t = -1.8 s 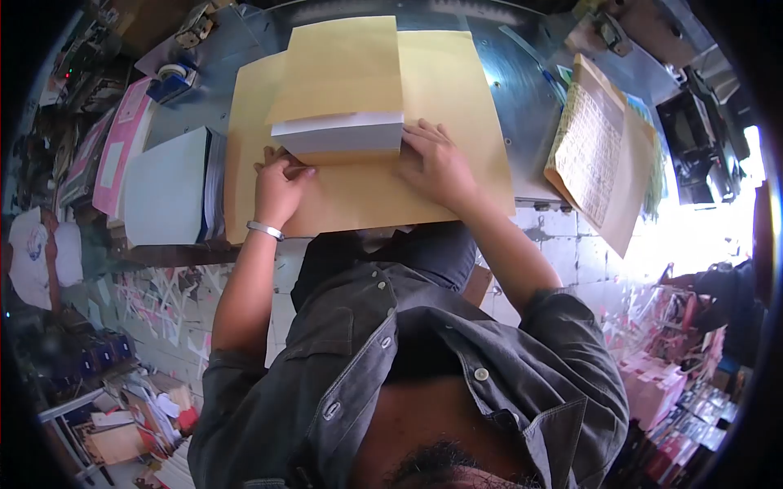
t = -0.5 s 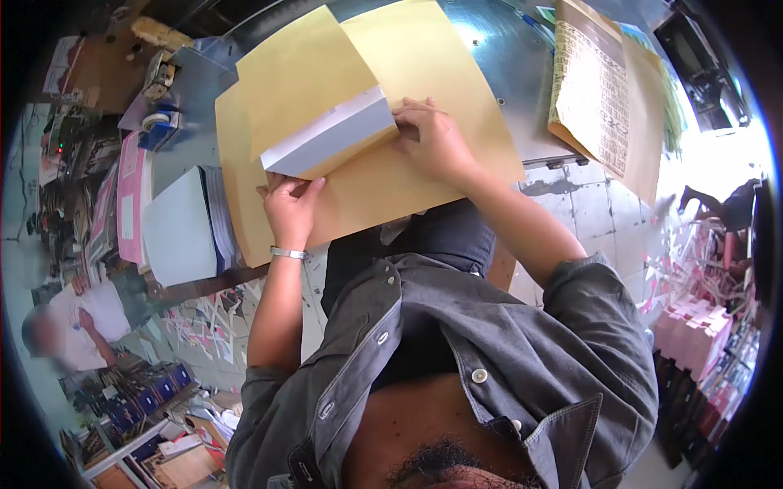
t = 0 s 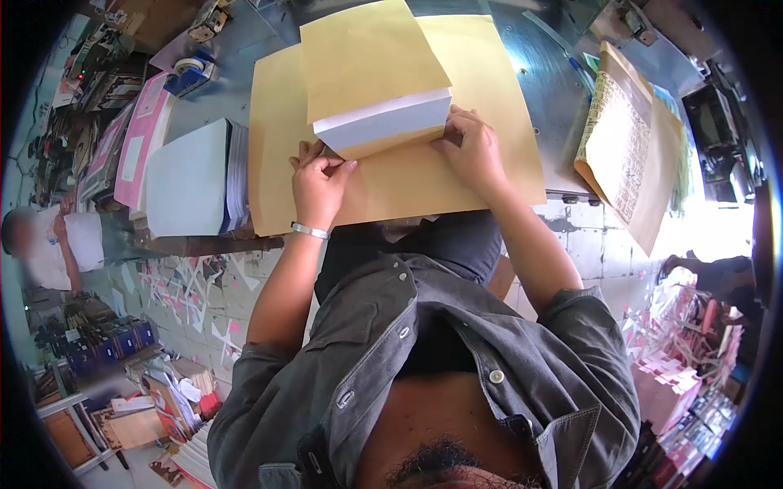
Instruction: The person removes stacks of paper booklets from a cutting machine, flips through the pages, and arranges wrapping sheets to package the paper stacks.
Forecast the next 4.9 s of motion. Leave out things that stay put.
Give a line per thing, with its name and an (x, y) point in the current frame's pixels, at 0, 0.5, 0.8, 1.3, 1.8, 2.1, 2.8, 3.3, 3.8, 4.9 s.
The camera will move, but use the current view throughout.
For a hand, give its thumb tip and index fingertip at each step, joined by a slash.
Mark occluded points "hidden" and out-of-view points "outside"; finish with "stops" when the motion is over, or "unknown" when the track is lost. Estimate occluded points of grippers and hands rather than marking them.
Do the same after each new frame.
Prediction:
white paper stack with tan cover sheet: (374, 79) (367, 78) (371, 79) (350, 93) (387, 85) (397, 88) (398, 97) (382, 87) (355, 80) (380, 84)
large plain tan wrapping sheet: (398, 171) (398, 171) (398, 171) (398, 171) (398, 171) (398, 171) (398, 171) (398, 171) (398, 171) (447, 148)
left hand: (349, 163)/(335, 163) (338, 164)/(327, 170) (337, 159)/(326, 162) (305, 161)/(303, 148) (329, 93)/(330, 70) (328, 125)/(328, 85) (328, 129)/(333, 95) (324, 121)/(326, 100) (271, 90)/(272, 71) (362, 110)/(376, 33)
right hand: (440, 142)/(442, 131) (441, 151)/(438, 142) (445, 139)/(440, 126) (426, 57)/(424, 50) (430, 70)/(426, 58) (440, 96)/(437, 85) (441, 100)/(435, 82) (437, 100)/(424, 72) (443, 108)/(453, 60) (480, 48)/(492, 50)

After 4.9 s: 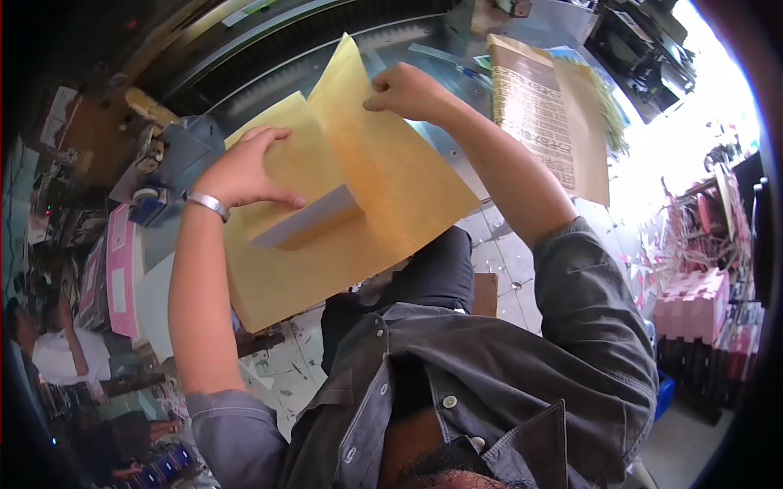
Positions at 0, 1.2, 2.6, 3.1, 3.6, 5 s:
white paper stack with tan cover sheet: (300, 177) (328, 174) (328, 174) (328, 174) (328, 174) (268, 118)
large plain tan wrapping sheet: (373, 208) (499, 202) (499, 202) (499, 202) (499, 202) (342, 136)
brown wrapping sheet with printed text: (548, 116) (548, 116) (447, 68) (375, 75) (597, 13) (650, 59)

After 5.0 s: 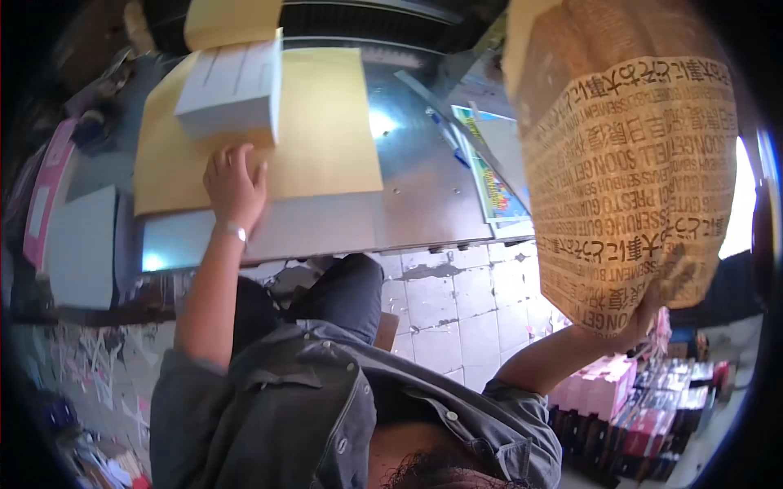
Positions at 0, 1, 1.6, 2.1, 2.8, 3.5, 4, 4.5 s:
large plain tan wrapping sheet: (294, 134) (223, 168) stops
brown wrapping sheet with printed text: (624, 165) (501, 200) (491, 190) (441, 138) (362, 165) (364, 178) (362, 173) (361, 161)
left hand: (272, 170)/(257, 151) (437, 192)/(437, 189) (478, 230)/(497, 232) (467, 212)/(489, 212) (294, 202)/(290, 199) (316, 211)/(308, 201) (310, 206)/(297, 187) (306, 195)/(291, 178)
right hand: (645, 288)/(660, 267) (535, 272)/(545, 258) (518, 273)/(523, 253) (551, 253)/(557, 220) (448, 258)/(427, 237) (400, 230)/(411, 180) (403, 215)/(420, 165) (363, 235)/(366, 181)

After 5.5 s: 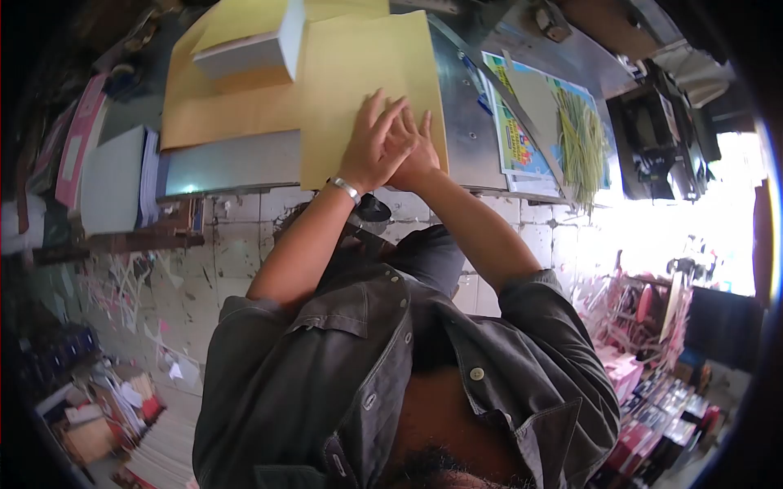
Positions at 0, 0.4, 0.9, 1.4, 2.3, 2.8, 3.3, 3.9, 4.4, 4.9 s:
brown wrapping sheet with printed text: (371, 98) (374, 96) (365, 100) (374, 96) (382, 84) (373, 88) (367, 78) stops
left hand: (412, 138)/(399, 96) (423, 166)/(414, 114) (425, 177)/(418, 122) (421, 179)/(416, 124) (406, 144)/(417, 108) (401, 140)/(417, 106) (405, 132)/(412, 98) (415, 122)/(412, 86) (400, 126)/(405, 91) (549, 173)/(560, 130)
right hand: (367, 164)/(370, 115) (436, 143)/(434, 112) (426, 51)/(424, 30) (421, 103)/(420, 70) (558, 144)/(596, 149) (531, 200)/(568, 208) (429, 338)/(447, 348) (402, 345)/(406, 352) (398, 344)/(408, 354) (588, 168)/(620, 156)

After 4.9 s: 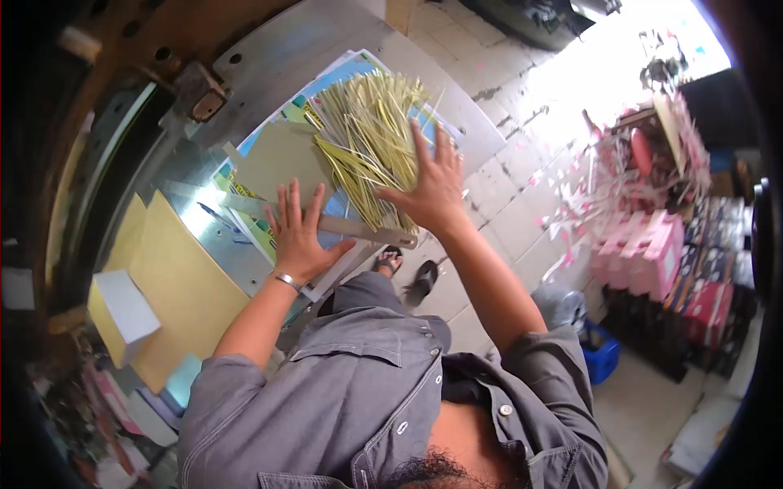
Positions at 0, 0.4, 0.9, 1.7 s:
bundle of yellow-green paper strips: (371, 141) (377, 145) (403, 124) (519, 112)
left hand: (348, 243)/(319, 189) (349, 239)/(321, 190) (350, 239)/(319, 192) (355, 214)/(316, 168)
right hand: (383, 196)/(422, 126) (371, 169)/(367, 108) (408, 126)/(387, 76) (523, 103)/(511, 90)

